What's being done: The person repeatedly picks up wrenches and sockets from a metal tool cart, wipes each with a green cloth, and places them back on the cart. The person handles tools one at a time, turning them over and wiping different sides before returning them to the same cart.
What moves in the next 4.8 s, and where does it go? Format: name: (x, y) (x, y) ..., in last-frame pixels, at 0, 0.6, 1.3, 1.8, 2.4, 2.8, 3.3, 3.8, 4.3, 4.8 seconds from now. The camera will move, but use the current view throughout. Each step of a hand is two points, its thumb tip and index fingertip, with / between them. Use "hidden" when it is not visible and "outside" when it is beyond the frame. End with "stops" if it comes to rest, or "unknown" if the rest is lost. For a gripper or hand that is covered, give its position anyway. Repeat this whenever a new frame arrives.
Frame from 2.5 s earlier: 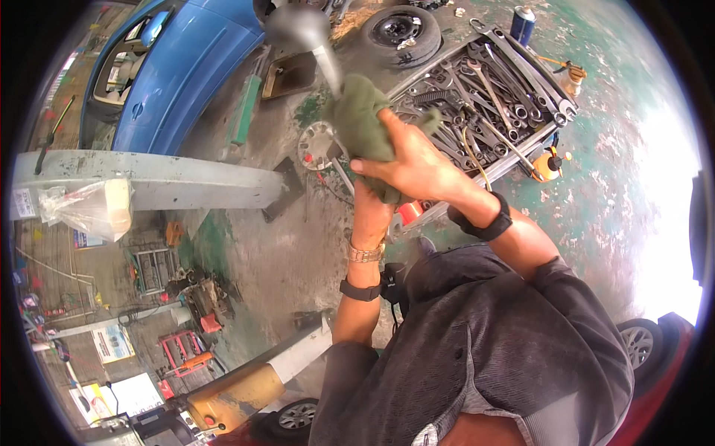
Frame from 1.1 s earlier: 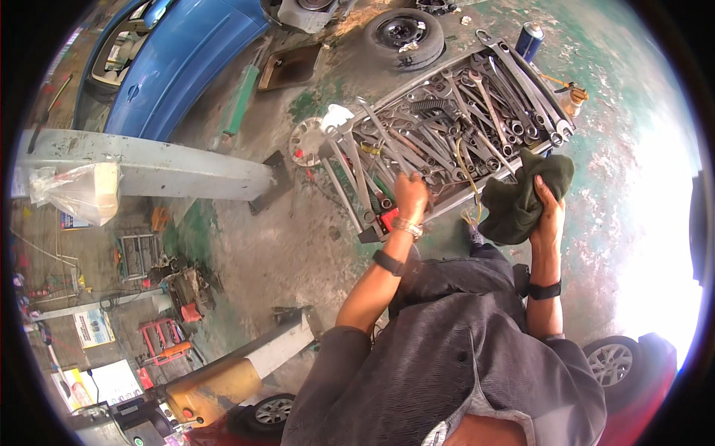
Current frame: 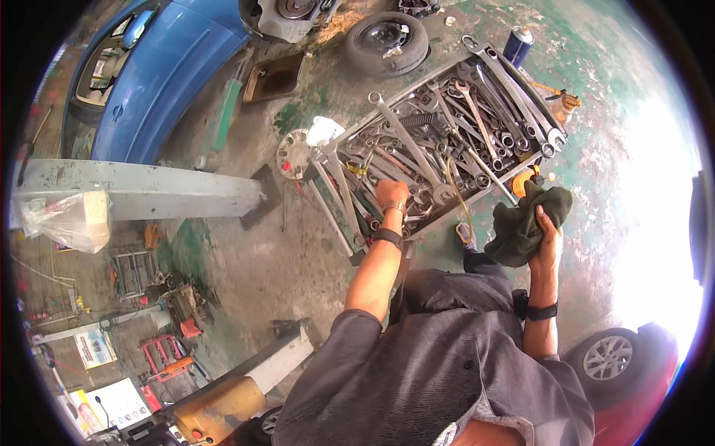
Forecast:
green cloth: (523, 223) (518, 224) (495, 212) (428, 165) (447, 148) (434, 164) (426, 171) (396, 229) (440, 210) (533, 236)
large L-shaped hex key: hidden (380, 197) (356, 171) (402, 214) (406, 244) (403, 173) (415, 143) (341, 232) (386, 172) (402, 170)
left hand: (398, 184)/(395, 190) (380, 182)/(381, 183) (375, 212)/(371, 215) (396, 246)/(390, 236) (361, 295)/(355, 283) (397, 252)/(396, 238) (384, 222)/(382, 207) (270, 192)/(288, 206) (399, 173)/(395, 171) (404, 158)/(403, 161)
right hand: (542, 208)/(537, 197) (529, 208)/(526, 198) (510, 192)/(496, 185) (418, 157)/(428, 143) (455, 165)/(433, 143) (443, 147)/(420, 137) (405, 209)/(409, 179) (408, 259)/(411, 237) (429, 232)/(431, 211) (535, 232)/(537, 223)

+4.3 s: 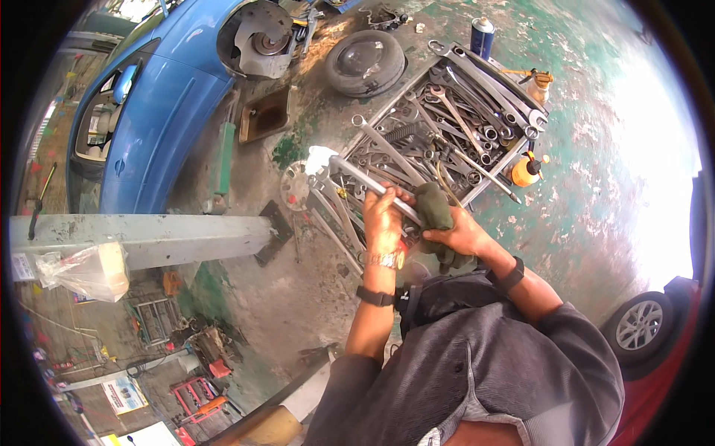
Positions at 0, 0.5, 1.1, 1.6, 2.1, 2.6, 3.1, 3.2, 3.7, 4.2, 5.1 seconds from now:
green cloth: (436, 214) (533, 221) (515, 214) (512, 216) (511, 214) (496, 216) (387, 177) (375, 154) (377, 151) (374, 175) (400, 191)
large L-shaped hex key: (378, 188) (393, 174) stops
large double open-end wrench: hidden hidden hidden hidden (386, 202) (353, 204) (360, 207) (362, 208) (370, 213) (378, 228) (364, 217)
left hand: (390, 187)/(387, 186) (397, 172)/(396, 175) (387, 185)/(387, 195) (396, 192)/(389, 198) (393, 190)/(395, 201) (367, 206)/(368, 207) (413, 231)/(404, 218) (410, 228)/(402, 215) (396, 237)/(401, 232) (403, 238)/(402, 256) (397, 249)/(400, 260)
right hand: (429, 237)/(428, 218) (534, 216)/(535, 207) (513, 215)/(514, 208) (508, 218)/(508, 212) (505, 217)/(506, 211) (499, 202)/(494, 197) (363, 211)/(384, 167) (346, 194)/(381, 140) (363, 124)/(367, 118) (360, 186)/(376, 152) (398, 188)/(391, 159)

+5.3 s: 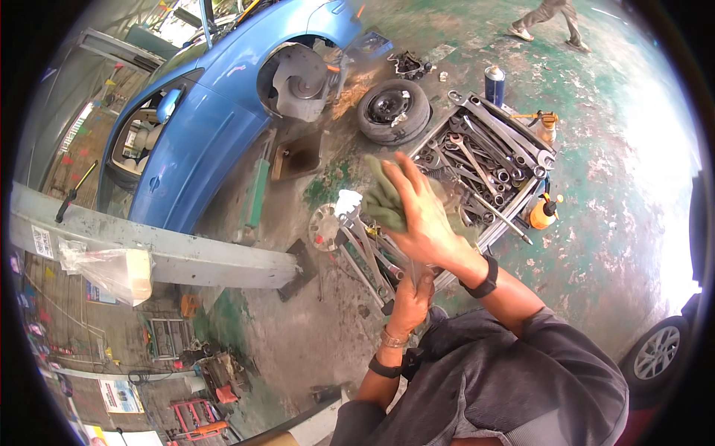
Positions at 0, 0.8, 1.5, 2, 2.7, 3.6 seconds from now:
green cloth: (388, 198) (423, 226) (424, 213) (434, 211) (410, 224) (441, 245)
large double open-end wrench: (416, 268) (413, 251) (414, 244) (416, 241) (395, 188) (354, 273)
left hand: (426, 274)/(423, 275) (422, 270)/(410, 256) (422, 275)/(420, 275) (423, 279)/(425, 279) (419, 266)/(420, 268) (278, 266)/(304, 274)
right hand: (396, 216)/(395, 167) (414, 207)/(405, 206) (403, 200)/(409, 185) (406, 189)/(409, 180) (397, 237)/(395, 214) (436, 260)/(430, 243)

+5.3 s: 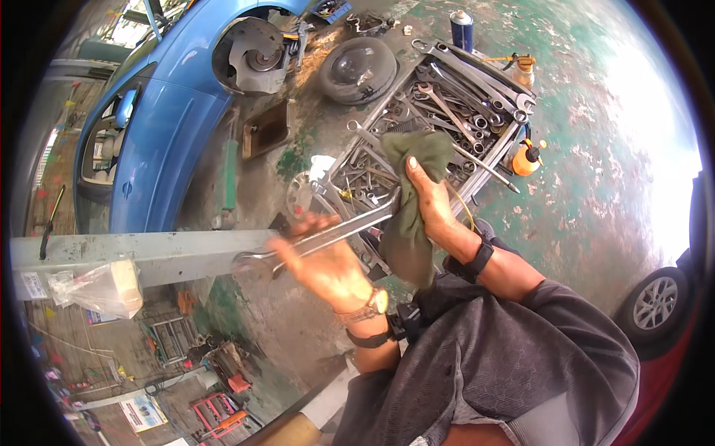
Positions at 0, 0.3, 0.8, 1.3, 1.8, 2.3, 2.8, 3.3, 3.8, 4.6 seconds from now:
green cloth: (409, 195) (421, 169) (388, 195) (375, 208) (392, 190) (440, 163) (407, 174) (422, 158) (470, 126) (450, 132)
large double open-end wrench: (330, 235) (339, 232) (332, 249) (340, 246) (360, 240) (340, 237) (390, 123) (415, 143) (421, 82) (398, 183)
left hand: (270, 244)/(305, 238) (301, 227)/(320, 232) (301, 228)/(328, 237) (315, 225)/(339, 244) (319, 225)/(344, 238) (289, 223)/(314, 239) (334, 210)/(344, 205) (404, 218)/(391, 201) (397, 217)/(380, 193) (400, 225)/(397, 218)
right hand: (410, 160)/(401, 159) (407, 171)/(404, 168) (376, 225)/(381, 204) (386, 232)/(391, 212) (373, 181)/(382, 179) (446, 125)/(426, 135) (392, 202)/(389, 183) (397, 185)/(392, 176) (420, 145)/(418, 124) (417, 149)/(412, 138)

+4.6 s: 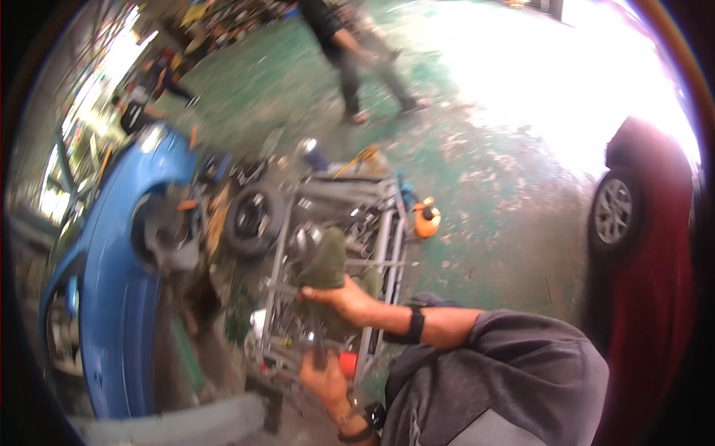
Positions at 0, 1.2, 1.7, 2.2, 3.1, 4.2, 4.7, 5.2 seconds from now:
green cloth: (324, 265) (312, 331) (360, 336) (418, 283) (405, 289) (320, 309) (309, 306) (351, 338)
large double open-end wrench: (315, 318) (281, 321) (315, 363) (310, 321) stops
small combination wrench: hidden hidden hidden hidden (306, 328) (324, 336) (323, 335) (328, 351)
left hand: (330, 350)/(325, 345) (285, 355)/(283, 342) (268, 367)/(279, 362) (286, 319)/(295, 320) (320, 333)/(319, 330) (325, 340)/(331, 340) (326, 339)/(325, 335) (330, 341)/(334, 334)
right hand: (305, 293)/(300, 284) (332, 352)/(320, 335) (379, 350)/(374, 328) (415, 283)/(413, 276) (399, 279)/(393, 278) (308, 309)/(308, 302) (311, 293)/(304, 297) (365, 352)/(357, 339)

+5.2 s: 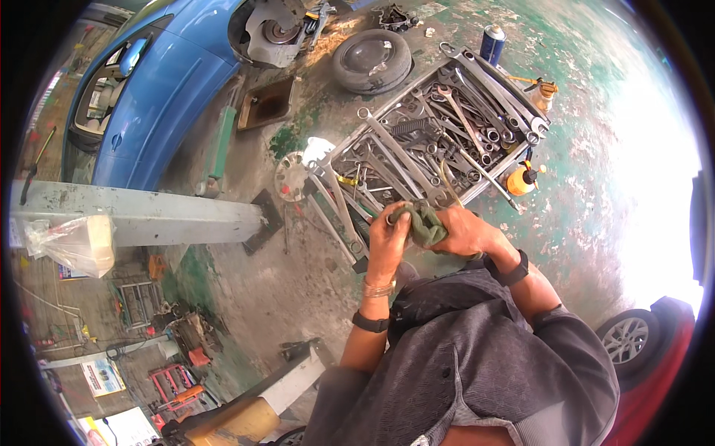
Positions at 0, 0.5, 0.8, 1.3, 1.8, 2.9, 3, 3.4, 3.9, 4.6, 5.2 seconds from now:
green cloth: (425, 224) (429, 234) (445, 222) (498, 220) (493, 216) (438, 159) (433, 171) (454, 184) (443, 188) (447, 223) (513, 221)
small combination wrench: (393, 220) (390, 224) (369, 200) (360, 174) hidden hidden hidden hidden hidden hidden hidden
small open-end wrench: hidden hidden hidden hidden (361, 185) (423, 202) (420, 198) (426, 196) (414, 208) (368, 192) (348, 170)
left hand: (407, 211)/(413, 208) (382, 216)/(397, 220) (361, 192)/(374, 198) (365, 169)/(370, 177) (377, 197)/(371, 198) (421, 214)/(424, 224) (420, 210)/(423, 218) (419, 213)/(426, 222) (414, 209)/(411, 203) (376, 183)/(379, 199) (356, 170)/(355, 174)
right hand: (428, 247)/(428, 229) (440, 255)/(435, 235) (452, 242)/(451, 224) (501, 213)/(503, 208) (494, 214)/(495, 206) (436, 151)/(432, 144) (447, 145)/(434, 145) (472, 144)/(455, 143) (438, 196)/(436, 197) (456, 228)/(454, 221) (516, 212)/(512, 207)

